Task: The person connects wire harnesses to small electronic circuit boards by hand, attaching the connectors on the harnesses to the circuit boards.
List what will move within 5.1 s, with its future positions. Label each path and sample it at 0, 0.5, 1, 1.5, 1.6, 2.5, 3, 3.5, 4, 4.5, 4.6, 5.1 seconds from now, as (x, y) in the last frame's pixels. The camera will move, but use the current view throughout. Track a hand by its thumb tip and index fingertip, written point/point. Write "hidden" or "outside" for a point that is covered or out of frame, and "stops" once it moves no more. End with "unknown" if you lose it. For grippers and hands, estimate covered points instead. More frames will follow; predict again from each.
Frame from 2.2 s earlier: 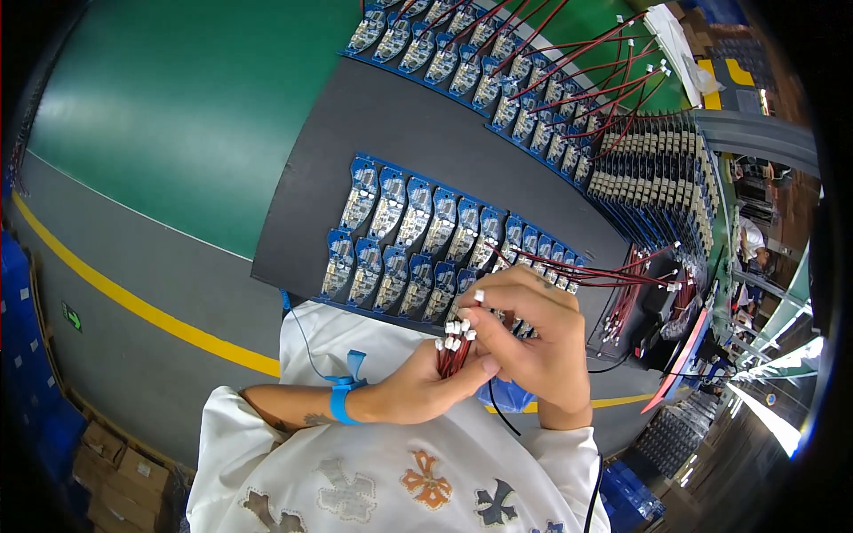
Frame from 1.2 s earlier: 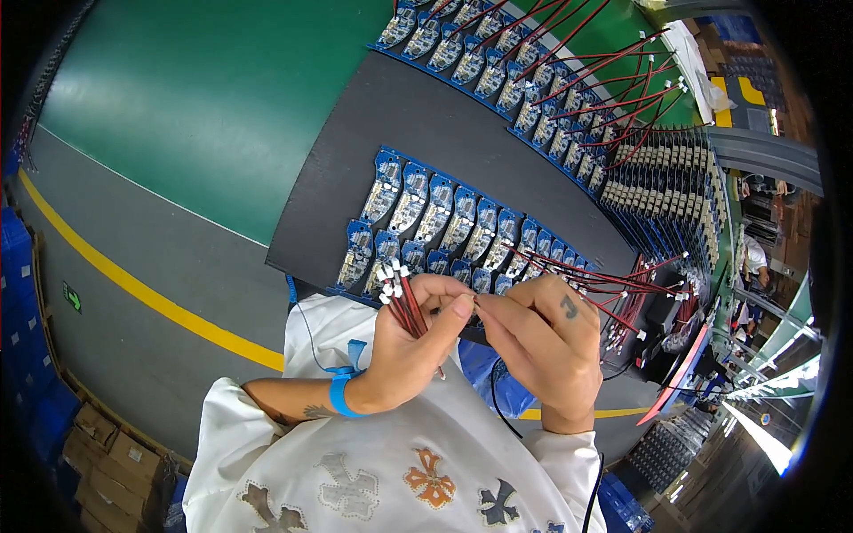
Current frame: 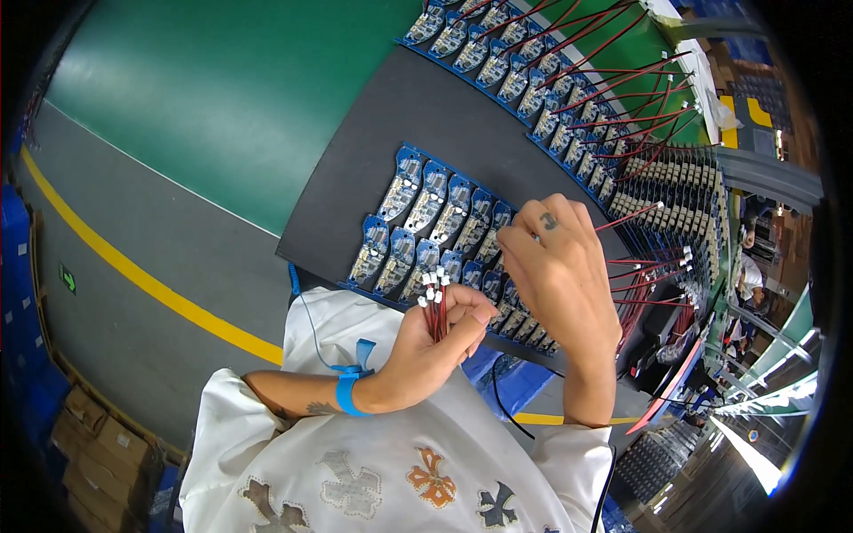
bundle of red and black wire harnesses: (436, 312) (445, 314) (448, 331) (452, 327) (453, 329) (419, 340) (390, 311) (396, 303) (404, 332) (415, 334) (413, 335) (440, 357)
red and black wire harness with white plug: (600, 228) (610, 240) (621, 252) (607, 264) (605, 263) (590, 267) stops
red and black wire harness with white plug: hidden hidden hidden hidden hidden (494, 319) (516, 339) (536, 318) (602, 274) (604, 278) (613, 286) (576, 279)
red and black wire harness with white plug: hidden hidden hidden hidden hidden hidden (437, 264) (447, 278) (455, 316) (462, 324) (467, 322) (539, 365)
left hand: (485, 312)/(491, 316) (492, 313)/(498, 316) (498, 336)/(502, 339) (502, 331)/(506, 334) (503, 334)/(506, 338) (460, 324)/(494, 326) (433, 291)/(458, 296) (457, 295)/(459, 301) (462, 335)/(464, 336) (465, 343)/(467, 359) (464, 341)/(466, 365) (480, 348)/(501, 349)
right hand: (518, 252)/(516, 239) (514, 262)/(512, 246) (523, 249)/(521, 245) (520, 252)/(518, 244) (520, 254)/(515, 243) (518, 310)/(516, 306) (520, 310)/(527, 299) (497, 308)/(500, 297) (501, 238)/(502, 234) (497, 248)/(496, 238) (507, 255)/(504, 238) (519, 365)/(537, 348)

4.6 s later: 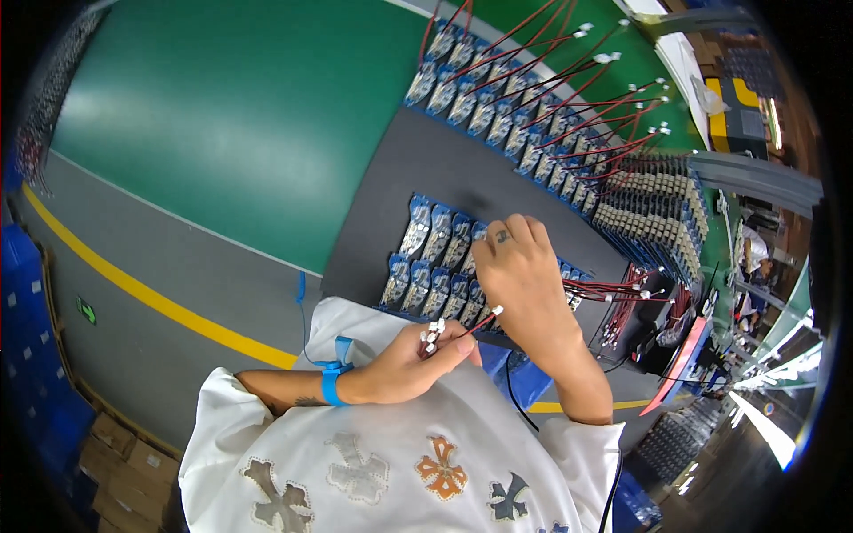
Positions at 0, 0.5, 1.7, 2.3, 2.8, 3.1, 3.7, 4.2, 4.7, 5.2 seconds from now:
bundle of red and black wire harnesses: (431, 342) (452, 357) (399, 321) (407, 332) (416, 331) (415, 334) (400, 339) (365, 317) stops
red and black wire harness with white plug: (586, 289) (550, 290) hidden hidden hidden hidden hidden hidden hidden hidden
red and black wire harness with white plug: (469, 330) (522, 357) (559, 324) (552, 258) (551, 273) (523, 268) stops
red and black wire harness with white plug: hidden hidden hidden hidden hidden hidden (443, 330) (489, 344) (461, 325) (532, 215)
left hand: (469, 344)/(473, 361) (483, 347)/(501, 346) (438, 312)/(440, 329) (444, 327)/(449, 341) (452, 328)/(455, 343) (454, 332)/(458, 345) (439, 337)/(467, 340) (403, 297)/(421, 313) (413, 299)/(419, 307) (411, 301)/(421, 305)
right hand: (498, 272)/(494, 260) (512, 358)/(523, 345) (482, 317)/(482, 310) (476, 248)/(480, 253) (476, 258)/(471, 254) (467, 273)/(457, 254) (457, 326)/(457, 315) (462, 331)/(470, 312) (449, 309)/(446, 301) (454, 235)/(454, 231)

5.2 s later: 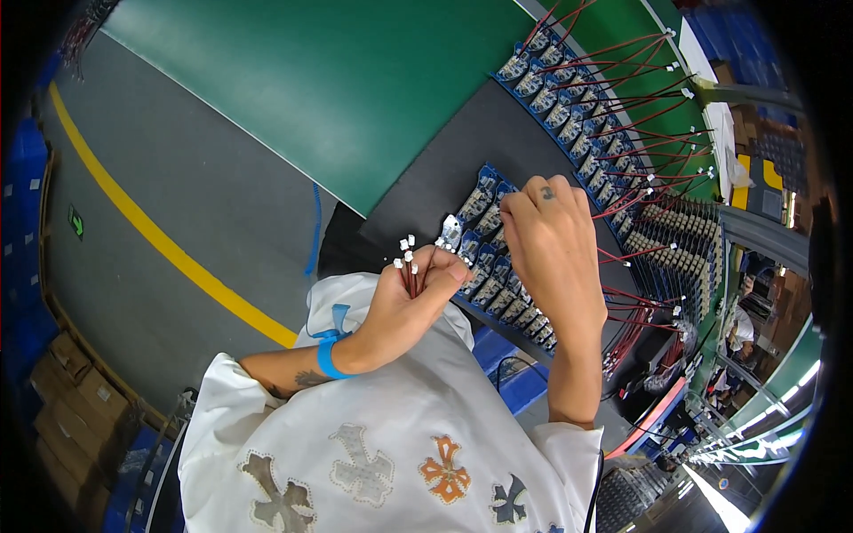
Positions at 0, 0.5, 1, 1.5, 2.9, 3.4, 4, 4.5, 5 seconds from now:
bundle of red and black wire harnesses: (409, 274) (419, 275) (425, 274) (430, 299) (409, 283) (419, 291) (454, 347) (507, 357) (523, 349)
red and black wire harness with white plug: (600, 213) (604, 220) (593, 231) (594, 206) stops
red and black wire harness with white plug: hidden hidden hidden (454, 284) (595, 194) (587, 218) (566, 198) stops
left hand: (460, 268)/(466, 278) (466, 264)/(471, 279) (470, 270)/(472, 282) (469, 303)/(485, 299) (457, 270)/(466, 287) (465, 284)/(472, 300) (479, 365)/(483, 364) (526, 367)/(546, 366) (549, 371)/(547, 366)
right hand: (516, 216)/(518, 212) (522, 222)/(523, 221) (517, 224)/(516, 221) (470, 289)/(472, 269) (501, 200)/(512, 205) (498, 201)/(499, 200) (479, 347)/(480, 330) (565, 376)/(569, 372) (539, 378)/(553, 376)

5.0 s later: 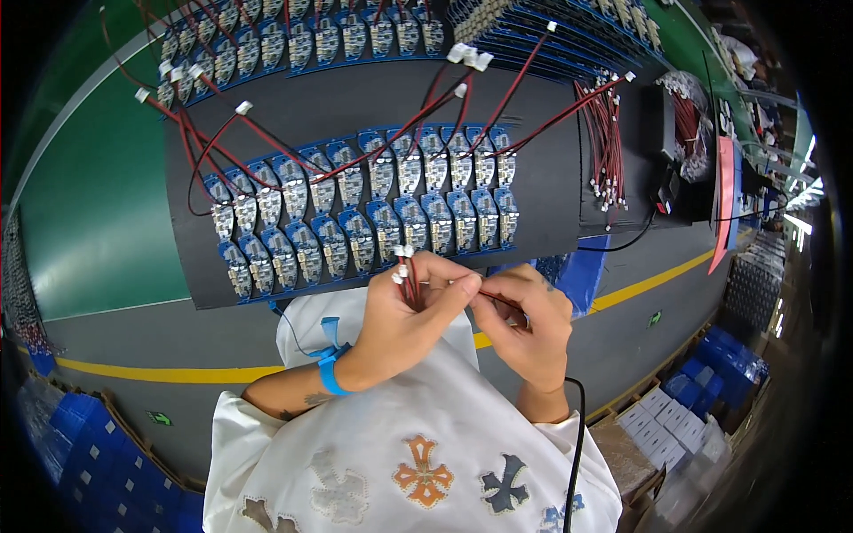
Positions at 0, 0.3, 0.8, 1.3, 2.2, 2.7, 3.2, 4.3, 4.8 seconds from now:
bundle of red and black wire harnesses: (409, 285) (407, 282) (398, 294) (415, 297) (385, 305) (384, 301) (391, 296) (409, 333) (345, 303)
red and black wire harness with white plug: (507, 302) (549, 273) (614, 218) (607, 219) (570, 209) stops
red and black wire harness with white plug: hidden hidden hidden hidden (522, 259) (544, 199) (564, 189) (559, 214) (559, 214)
red and black wire harness with white plug: hidden hidden hidden hidden hidden hidden hidden (448, 297) (502, 322)
left hand: (470, 285)/(470, 278) (462, 280)/(466, 281) (445, 292)/(452, 293) (455, 301)/(464, 301) (409, 288)/(445, 291) (412, 288)/(446, 294) (408, 283)/(447, 292) (443, 315)/(469, 303) (383, 269)/(412, 284)
right hand: (475, 297)/(485, 286) (520, 255)/(525, 244) (532, 234)/(529, 225) (522, 238)/(517, 221) (518, 240)/(519, 229) (516, 240)/(506, 225) (519, 236)/(503, 217) (473, 288)/(470, 276) (568, 285)/(549, 267)

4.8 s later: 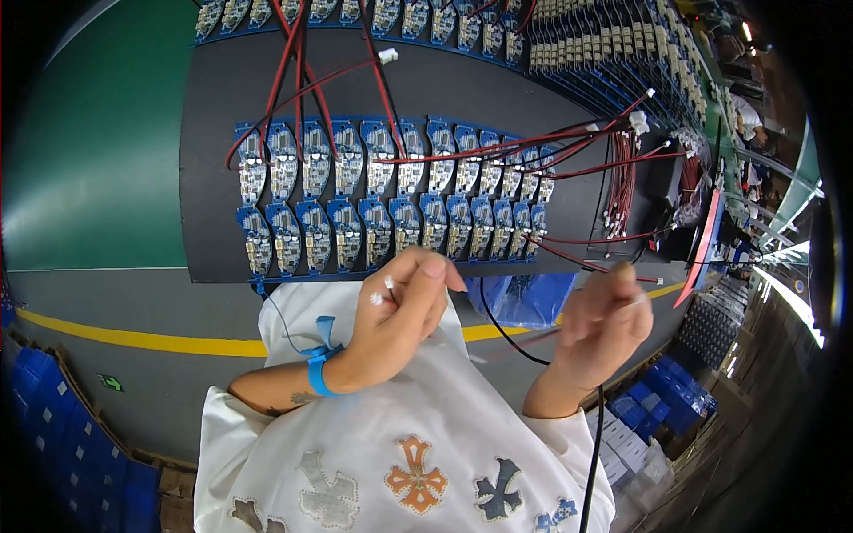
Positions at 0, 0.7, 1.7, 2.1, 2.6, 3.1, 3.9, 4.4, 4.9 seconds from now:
bundle of red and black wire harnesses: (386, 294) (418, 299) (420, 303) (430, 305) hidden hidden hidden hidden hidden
red and black wire harness with white plug: (553, 330) (527, 329) (599, 228) (607, 274) (582, 297) stops
red and black wire harness with white plug: hidden hidden hidden hidden (494, 305) (490, 301) (480, 308) (496, 307) (520, 256)
red and black wire harness with white plug: hidden hidden hidden hidden (388, 327) (364, 307) (395, 313) (391, 312) (400, 305)
left hand: (437, 264)/(459, 283) (469, 290)/(467, 301) (462, 287)/(471, 306) (473, 298)/(479, 311) (434, 312)/(462, 308) (438, 299)/(439, 286) (462, 308)/(466, 298) (455, 309)/(465, 293) (453, 306)/(460, 286)
right hand: (610, 305)/(596, 288) (489, 310)/(497, 293) (525, 252)/(523, 240) (526, 250)/(527, 239) (468, 302)/(473, 286) (476, 307)/(479, 285) (484, 316)/(489, 301) (484, 305)/(491, 292) (507, 244)/(506, 235)

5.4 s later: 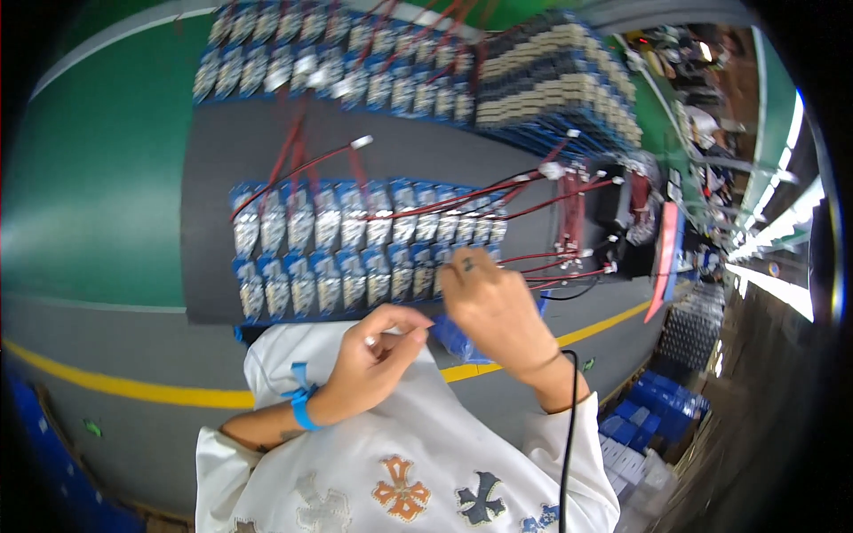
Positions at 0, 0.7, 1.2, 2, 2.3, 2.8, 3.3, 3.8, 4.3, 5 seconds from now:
red and black wire harness with white plug: (533, 285) (494, 276) stops
red and black wire harness with white plug: (373, 344) (369, 360) (439, 324) (460, 294) (458, 292) (525, 302) (527, 305) (490, 328) stops
small bunch of red and black wire harnesses: hidden hidden hidden hidden hidden hidden hidden (581, 220) (574, 214) (611, 213)
left hand: (421, 336)/(425, 325) (373, 363)/(402, 317) (421, 344)/(416, 311) (396, 324)/(402, 303) (393, 312)/(397, 292) (395, 316)/(396, 292) (397, 313)/(402, 291) (398, 317)/(402, 288) (391, 308)/(396, 287) (389, 308)/(397, 287)
right hand: (465, 294)/(463, 286) (387, 383)/(383, 369) (439, 332)/(448, 322) (449, 292)/(446, 281) (447, 289)/(446, 282) (449, 292)/(447, 284) (449, 295)/(446, 285) (692, 278)/(690, 268) (566, 212)/(571, 212) (604, 216)/(599, 215)

